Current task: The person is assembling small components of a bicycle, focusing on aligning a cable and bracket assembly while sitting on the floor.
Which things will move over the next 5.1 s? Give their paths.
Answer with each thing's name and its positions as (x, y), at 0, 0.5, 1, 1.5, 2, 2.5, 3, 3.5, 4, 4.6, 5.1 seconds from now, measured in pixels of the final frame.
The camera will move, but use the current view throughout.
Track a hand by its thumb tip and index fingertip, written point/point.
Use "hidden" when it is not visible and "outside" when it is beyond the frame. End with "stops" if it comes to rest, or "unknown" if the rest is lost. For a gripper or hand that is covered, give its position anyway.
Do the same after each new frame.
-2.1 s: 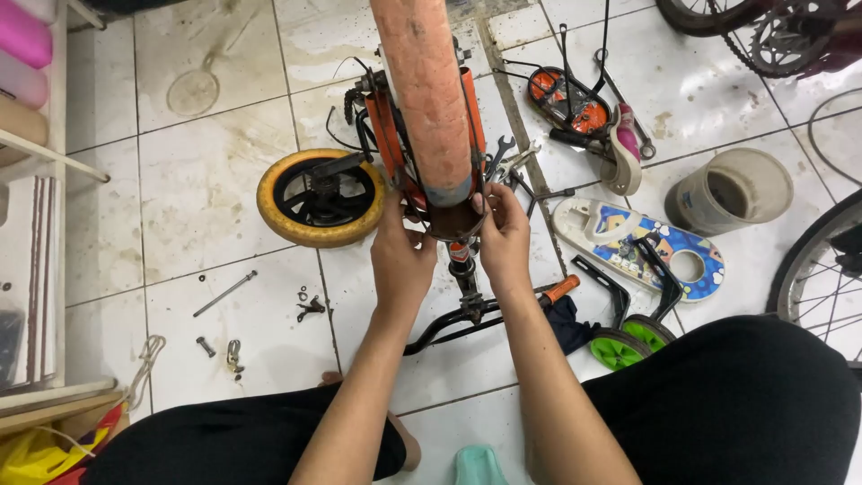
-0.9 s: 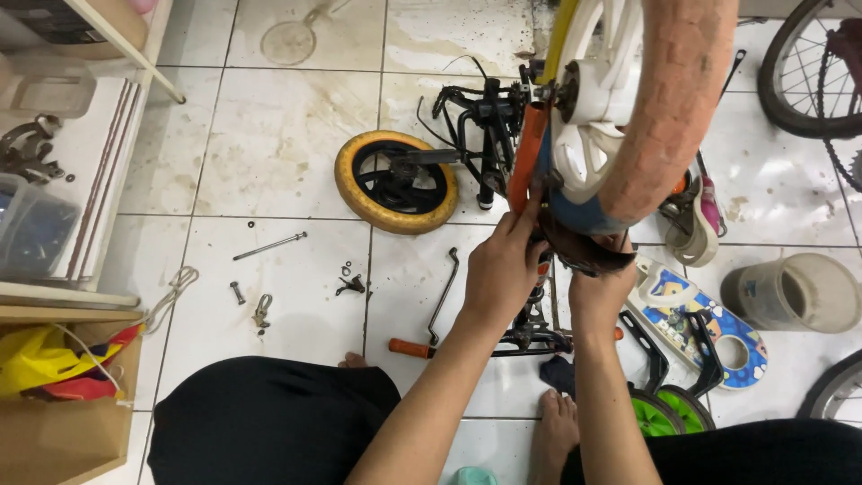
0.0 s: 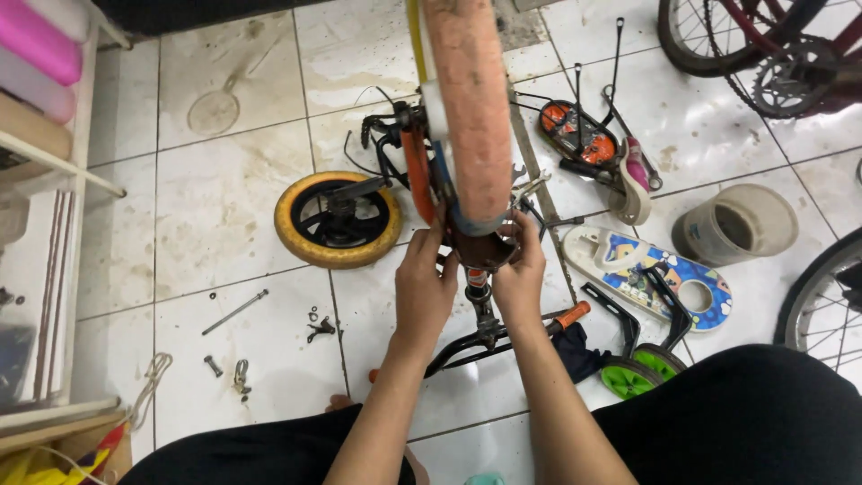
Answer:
black brake caliper: hidden hidden hidden hidden (473, 266) (447, 264) (435, 257) (415, 297) (371, 325) (349, 369) (322, 369)
left hand: (453, 255)/(443, 210) (437, 260)/(437, 217) (439, 257)/(444, 212) (458, 258)/(461, 232) (457, 260)/(433, 236) (447, 254)/(429, 237) (456, 261)/(438, 253) (417, 302)/(414, 294) (372, 332)/(364, 328) (365, 379)/(357, 378) (335, 404)/(323, 400)
right hand: (489, 239)/(509, 213) (495, 234)/(501, 210) (495, 232)/(503, 204) (499, 241)/(512, 198) (487, 245)/(502, 222) (483, 243)/(490, 227) (485, 241)/(487, 231) (435, 283)/(438, 284) (415, 341)/(420, 342) (373, 400)/(364, 387) (368, 385)/(365, 370)

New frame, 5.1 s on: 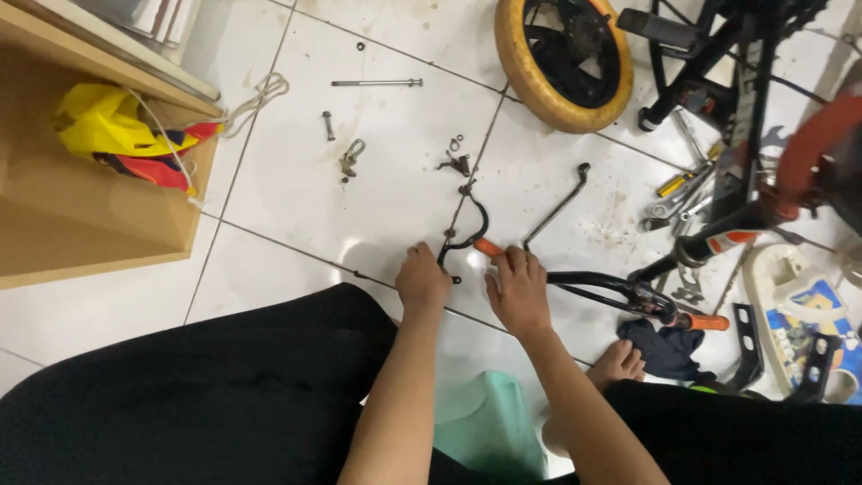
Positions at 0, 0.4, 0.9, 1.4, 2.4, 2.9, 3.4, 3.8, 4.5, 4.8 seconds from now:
small dark metal bracket assembly: (455, 164) (455, 164) (455, 164) (455, 164) (465, 161) (470, 160) (456, 165) (503, 144) (822, 299) (849, 317)
left hand: (438, 270)/(424, 257) (363, 249)/(345, 247) (353, 263)/(342, 251) (381, 192)/(346, 179) (489, 164)/(483, 133) (477, 172)/(472, 145) (467, 180)/(460, 159) (524, 170)/(525, 142) outside outside
right hand: (487, 279)/(494, 263) (489, 253)/(498, 246) (491, 264)/(501, 256) (494, 264)/(502, 260) (496, 267)/(504, 266) (499, 278)/(506, 276) (493, 281)/(500, 275) (563, 231)/(557, 213) outside outside

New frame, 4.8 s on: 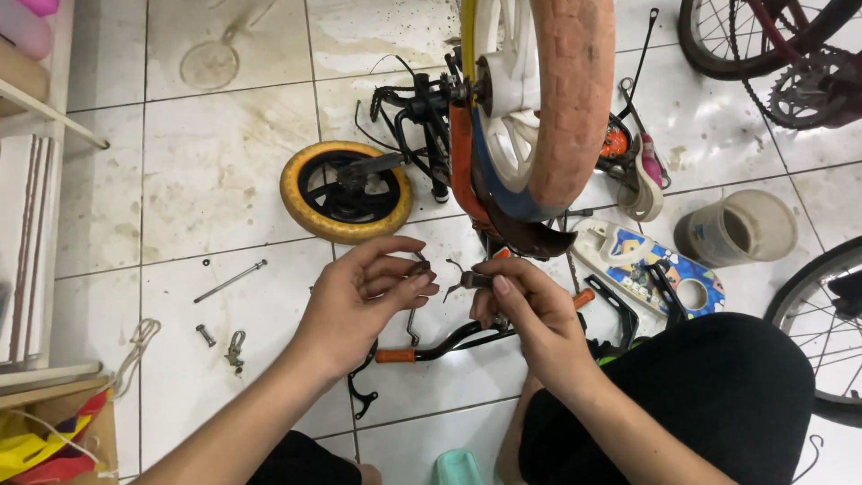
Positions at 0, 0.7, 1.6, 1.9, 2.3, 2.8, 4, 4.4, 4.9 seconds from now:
small dark metal bracket assembly: (465, 279) (446, 300) (445, 299) (452, 282) (448, 287) (450, 314) (437, 320) (446, 295) (433, 290)
left hand: (424, 284)/(421, 249) (412, 299)/(423, 269) (417, 304)/(428, 271) (425, 318)/(432, 276) (420, 318)/(416, 273) (422, 331)/(426, 287) (410, 321)/(418, 286) (416, 302)/(418, 278) (410, 297)/(416, 282)
right hand: (503, 281)/(480, 264) (479, 314)/(469, 291) (462, 303)/(442, 312) (467, 302)/(454, 333) (469, 299)/(455, 336) (463, 318)/(448, 339) (457, 342)/(455, 320) (466, 299)/(461, 284) (459, 301)/(450, 318)

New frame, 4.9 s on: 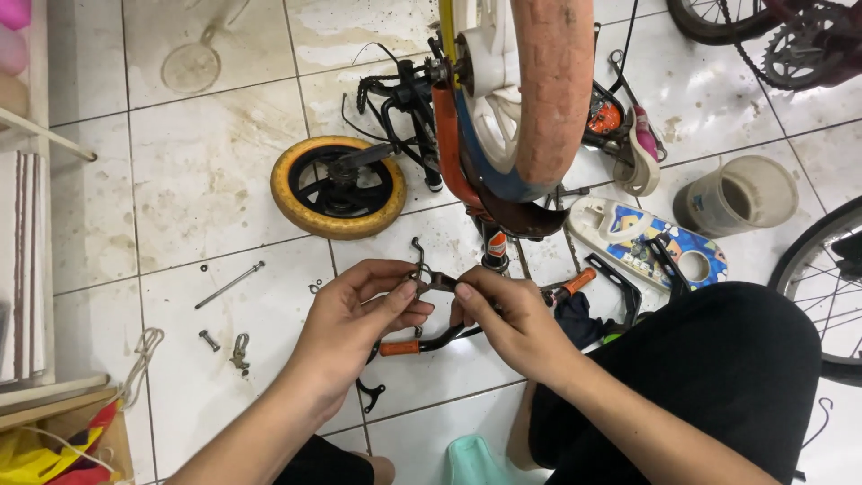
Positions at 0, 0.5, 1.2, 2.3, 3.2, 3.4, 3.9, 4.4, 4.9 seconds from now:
small dark metal bracket assembly: (434, 282) (387, 303) (440, 309) (431, 325) (349, 301) (347, 318) (336, 340) (333, 343) (327, 343)
left hand: (410, 290)/(416, 275) (392, 296)/(422, 283) (452, 317)/(433, 317) (437, 326)/(421, 339) (350, 313)/(338, 314) (351, 329)/(339, 336) (338, 348)/(326, 349) (332, 353)/(300, 349) (333, 348)/(311, 331)
right hand: (460, 292)/(452, 309) (522, 253)/(523, 283) (470, 284)/(468, 326) (436, 319)/(439, 321) (464, 270)/(466, 290) (469, 269)/(472, 284) (470, 297)/(484, 286) (466, 311)/(481, 293) (468, 299)/(492, 284)

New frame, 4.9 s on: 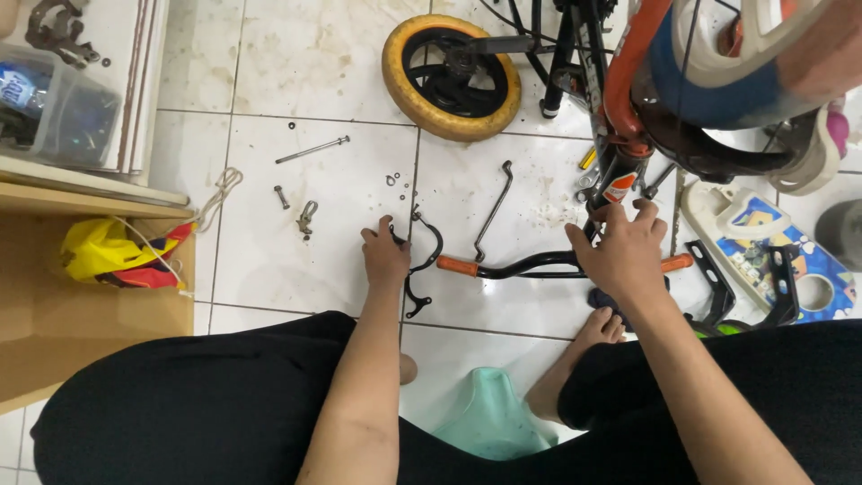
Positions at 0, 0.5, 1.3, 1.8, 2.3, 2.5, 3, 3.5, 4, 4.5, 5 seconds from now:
white and blue cartoon chain guard: (768, 252) (768, 252) (768, 252) (768, 252) (768, 252) (768, 252) (805, 227) (816, 212) (825, 227) (856, 236) (785, 217)
green training wheel with black bracket: (748, 325) (748, 325) (748, 325) (748, 325) (748, 325) (748, 325) (754, 335) (804, 364) stops
left hand: (405, 244)/(387, 221) (417, 231)/(399, 211) (593, 236)/(613, 213) (553, 220)/(557, 213) (705, 223)/(688, 212) (740, 216)/(725, 199) (746, 214)/(735, 205) (724, 195)/(720, 186) (714, 217)/(741, 206) (775, 236)/(769, 170) (702, 207)/(685, 209)
right hand: (571, 231)/(602, 223) (573, 233)/(590, 214) (614, 259)/(636, 233) (625, 277)/(644, 271) (722, 245)/(735, 250) (745, 238)/(768, 243) (767, 248)/(803, 259) outside/(836, 274) outside/(843, 268) outside (854, 255)/(853, 263)

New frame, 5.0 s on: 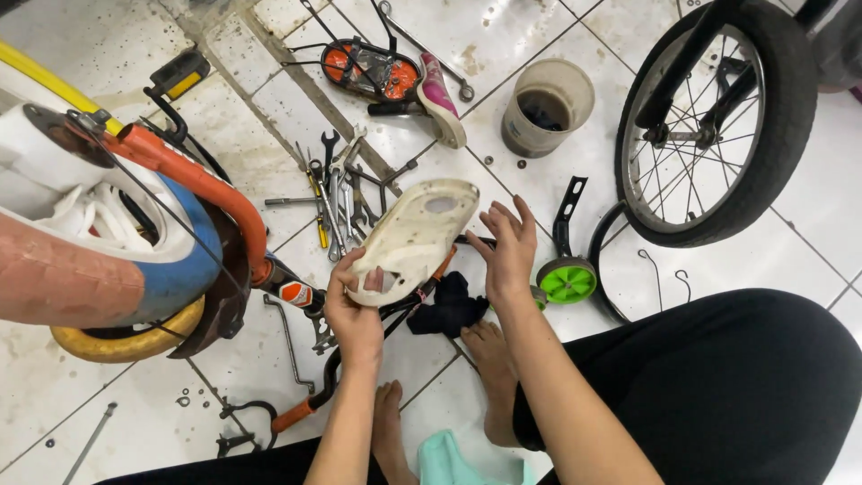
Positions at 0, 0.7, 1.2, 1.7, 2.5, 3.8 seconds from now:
white and blue cartoon chain guard: (414, 242) (470, 219) (483, 226) (491, 273) (430, 320) (379, 273)
left hand: (372, 270)/(354, 291) (379, 319)/(404, 266) (417, 285)/(416, 278) (436, 314)/(439, 299) (440, 301)/(427, 289) (376, 246)/(361, 248)
right hand: (493, 213)/(517, 198) (507, 226)/(540, 199) (514, 232)/(542, 204) (540, 244)/(498, 239) (437, 270)/(446, 292) (426, 295)/(435, 304)

